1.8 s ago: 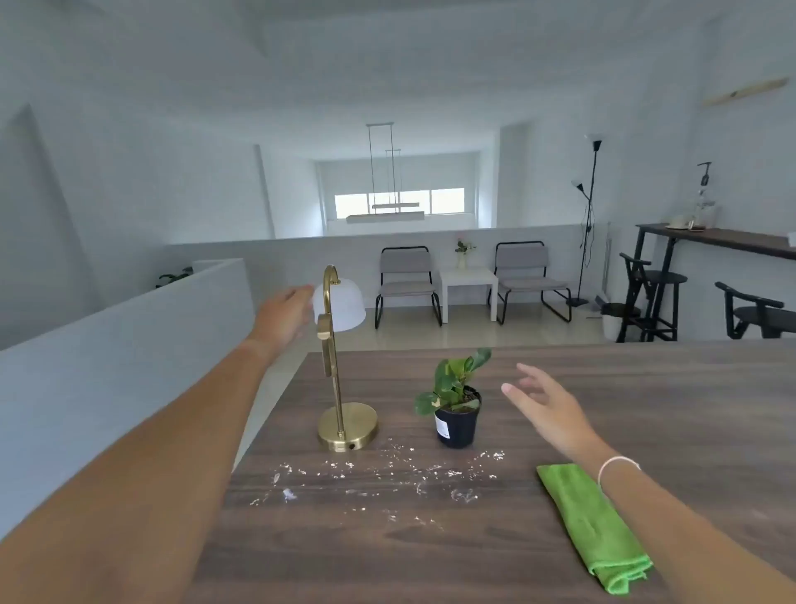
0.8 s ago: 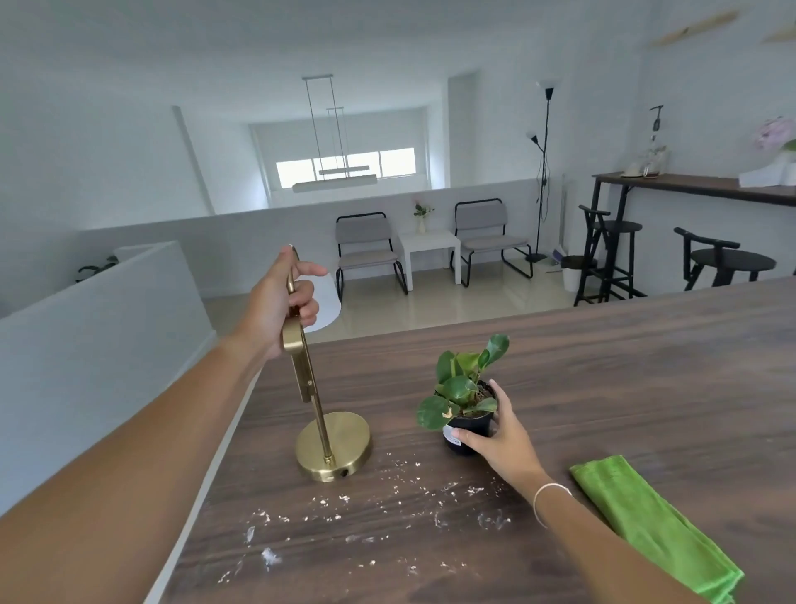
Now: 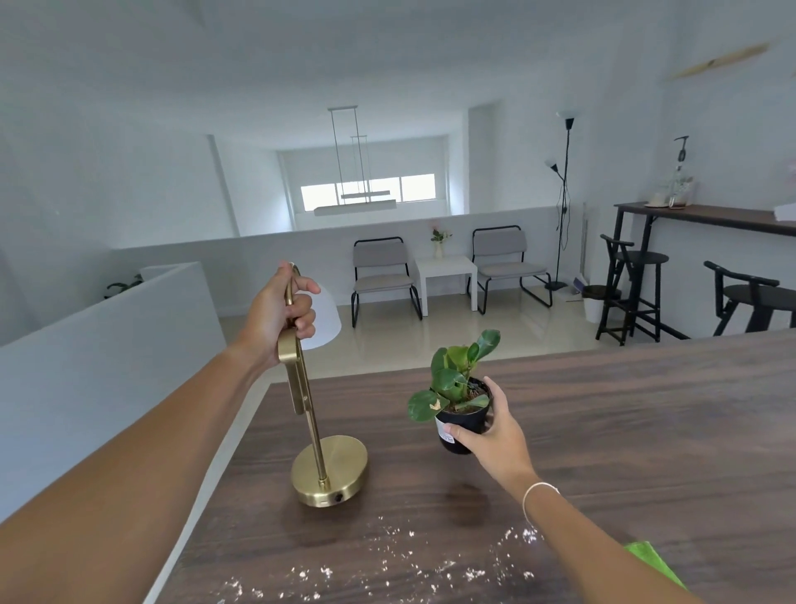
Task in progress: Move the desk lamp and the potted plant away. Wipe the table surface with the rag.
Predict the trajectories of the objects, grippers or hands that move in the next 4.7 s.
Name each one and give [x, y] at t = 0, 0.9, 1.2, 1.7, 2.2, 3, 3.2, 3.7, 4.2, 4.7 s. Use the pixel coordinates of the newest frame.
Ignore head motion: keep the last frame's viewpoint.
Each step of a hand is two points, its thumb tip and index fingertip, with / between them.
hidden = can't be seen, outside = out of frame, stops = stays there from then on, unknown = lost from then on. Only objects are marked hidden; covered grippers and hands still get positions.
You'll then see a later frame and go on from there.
brass desk lamp with white shade: [305, 390] [331, 338] [330, 339] [327, 347] stops
small plant in black pot: [460, 400] [449, 368] [448, 368] [447, 375] stops
green folded rag: [655, 563] [655, 563] [655, 563] [655, 563] [655, 563] outside outside [535, 586] [518, 520] [524, 510]
left hand: [288, 260]/[315, 292] [321, 248]/[342, 269] [320, 249]/[343, 272] [302, 290]/[321, 297] [280, 390]/[297, 392] outside outside outside outside outside
right hand: [447, 431]/[476, 378] [434, 394]/[460, 356] [433, 392]/[465, 358] [464, 418]/[503, 377] [495, 484]/[526, 434] outside/[608, 559] outside/[615, 556] [497, 586]/[485, 542] [474, 513]/[469, 481] [489, 505]/[475, 477]

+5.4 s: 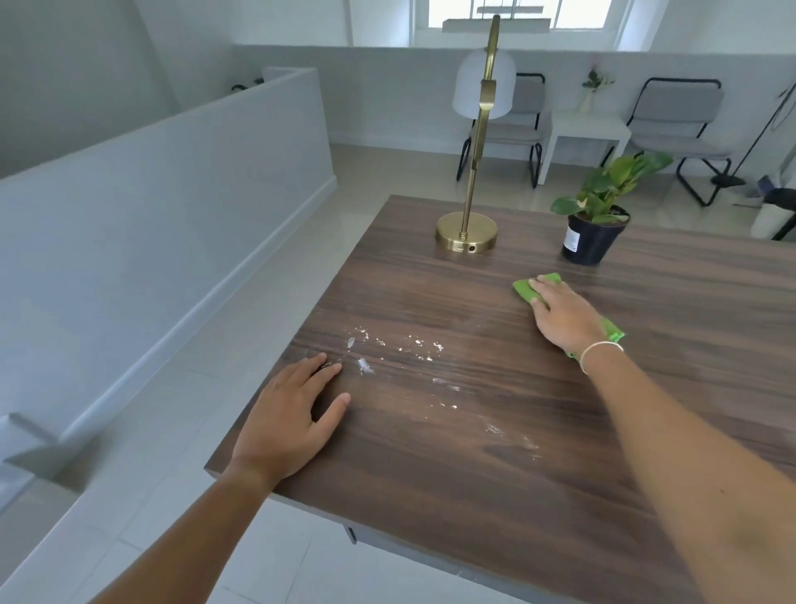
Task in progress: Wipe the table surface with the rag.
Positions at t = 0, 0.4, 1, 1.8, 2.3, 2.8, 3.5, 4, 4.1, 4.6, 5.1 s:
green folded rag: [567, 313] [540, 345] [519, 365] [450, 348] [512, 383] [549, 452] [514, 448] [415, 446] [519, 445] [696, 569] [690, 509]
left hand: [345, 395]/[340, 361] [344, 392]/[339, 359] [308, 395]/[315, 363] [263, 436]/[282, 392] [294, 423]/[295, 376] [298, 434]/[307, 376] [305, 432]/[315, 373] [303, 428]/[316, 377] [306, 429]/[319, 378] [490, 416]/[485, 370] [520, 432]/[514, 383]
right hand: [534, 297]/[530, 277] [512, 339]/[497, 316] [492, 358]/[476, 333] [425, 332]/[420, 309] [481, 367]/[475, 339] [513, 435]/[501, 396] [475, 431]/[468, 393] [388, 455]/[380, 407] [486, 438]/[474, 397] [647, 562]/[607, 478] [626, 495]/[596, 437]

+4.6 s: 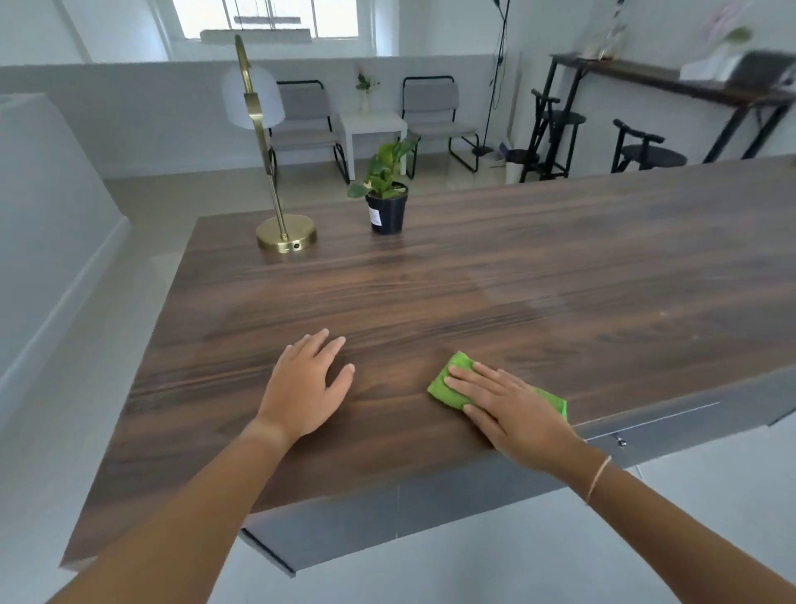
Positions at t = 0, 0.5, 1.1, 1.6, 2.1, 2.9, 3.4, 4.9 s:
green folded rag: [495, 395] [482, 368] [449, 312] [463, 270] [599, 287] [665, 349] [636, 372] [547, 333]
left hand: [351, 367]/[340, 339] [378, 371]/[366, 340] [382, 366]/[372, 335] [380, 364]/[372, 332] [382, 367]/[370, 336] [370, 378]/[364, 346] [371, 379]/[365, 346] [384, 372]/[368, 343]
right hand: [472, 407]/[444, 374] [457, 377]/[431, 351] [425, 319]/[407, 302] [438, 272]/[427, 256] [570, 280]/[562, 264] [630, 336]/[620, 315] [607, 371]/[578, 346] [524, 340]/[498, 320]

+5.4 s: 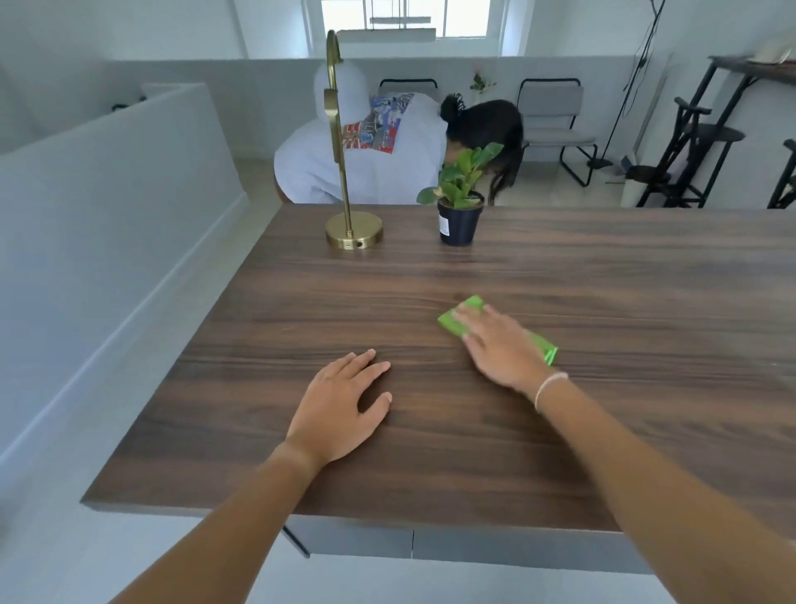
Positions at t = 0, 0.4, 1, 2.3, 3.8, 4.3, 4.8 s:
green folded rag: [496, 334] [527, 324] [328, 271] [311, 324] [302, 420] [320, 418] [177, 457]
left hand: [388, 395]/[391, 358] [259, 343]/[264, 315] [230, 336]/[240, 319] [165, 380]/[172, 350] [175, 386]/[184, 363] [352, 387]/[329, 348] [215, 426]/[210, 371]
right hand: [467, 334]/[456, 311] [499, 315]/[493, 293] [309, 275]/[296, 265] [297, 323]/[281, 307] [298, 372]/[305, 347] [409, 375]/[410, 347] [411, 376]/[412, 350]

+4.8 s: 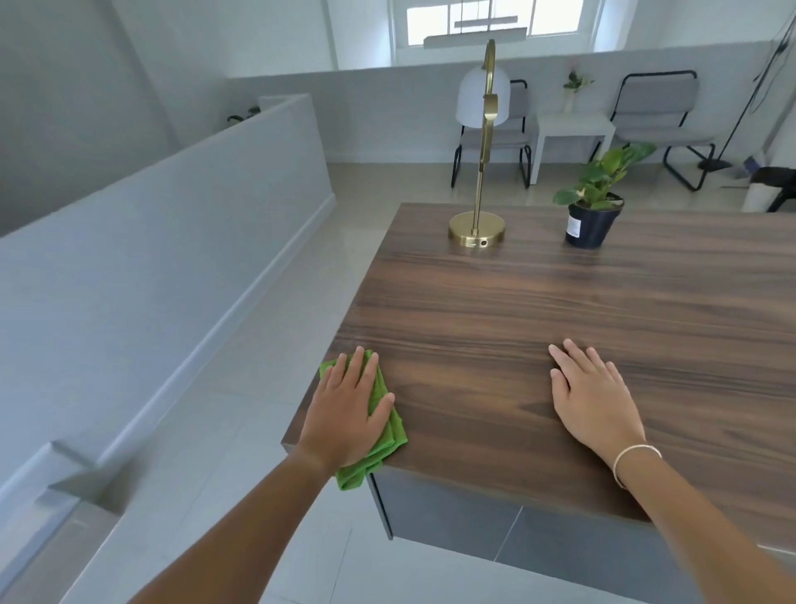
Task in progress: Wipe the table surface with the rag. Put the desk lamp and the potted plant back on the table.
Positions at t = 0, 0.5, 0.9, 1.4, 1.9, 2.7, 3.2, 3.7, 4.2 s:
green folded rag: [361, 417] [369, 335] [375, 317] [375, 403] [453, 410] [488, 408] [770, 436] [784, 421] [784, 421]
left hand: [392, 395]/[374, 347] [394, 318]/[385, 289] [399, 305]/[389, 279] [408, 393]/[396, 345] [488, 386]/[471, 348] [390, 362]/[387, 331] [449, 364]/[446, 333] [459, 341]/[450, 312] [457, 246]/[453, 232]
right hand: [558, 373]/[555, 347] [561, 372]/[555, 344] [556, 372]/[550, 345] [559, 373]/[554, 346] [562, 374]/[555, 348] [453, 377]/[452, 343] [736, 396]/[735, 361] [692, 327]/[701, 301] [597, 251]/[632, 230]

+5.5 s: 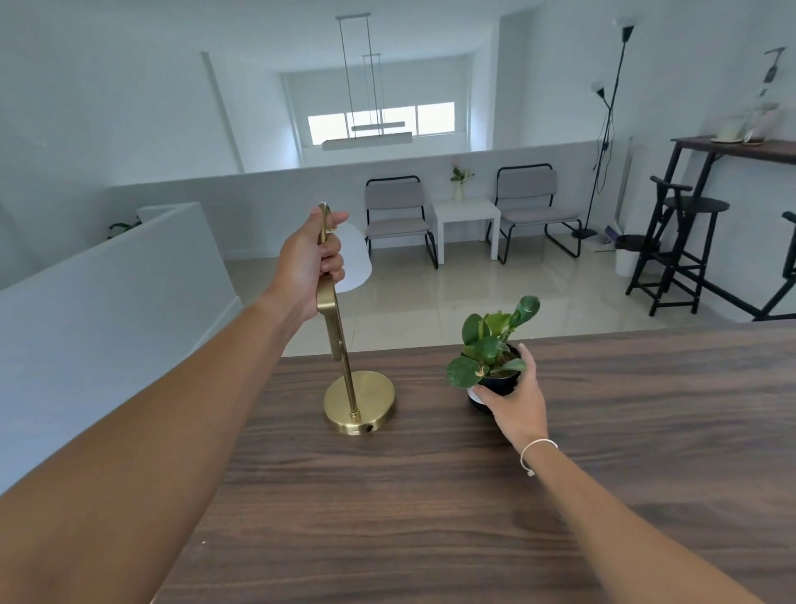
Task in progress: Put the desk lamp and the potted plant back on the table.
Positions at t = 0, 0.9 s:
brass desk lamp with white shade: [340, 326] [303, 489]
small plant in black pot: [494, 360] [574, 552]
left hand: [317, 211]/[348, 218] [249, 291]/[305, 303]
right hand: [469, 391]/[514, 345] outside/[604, 521]

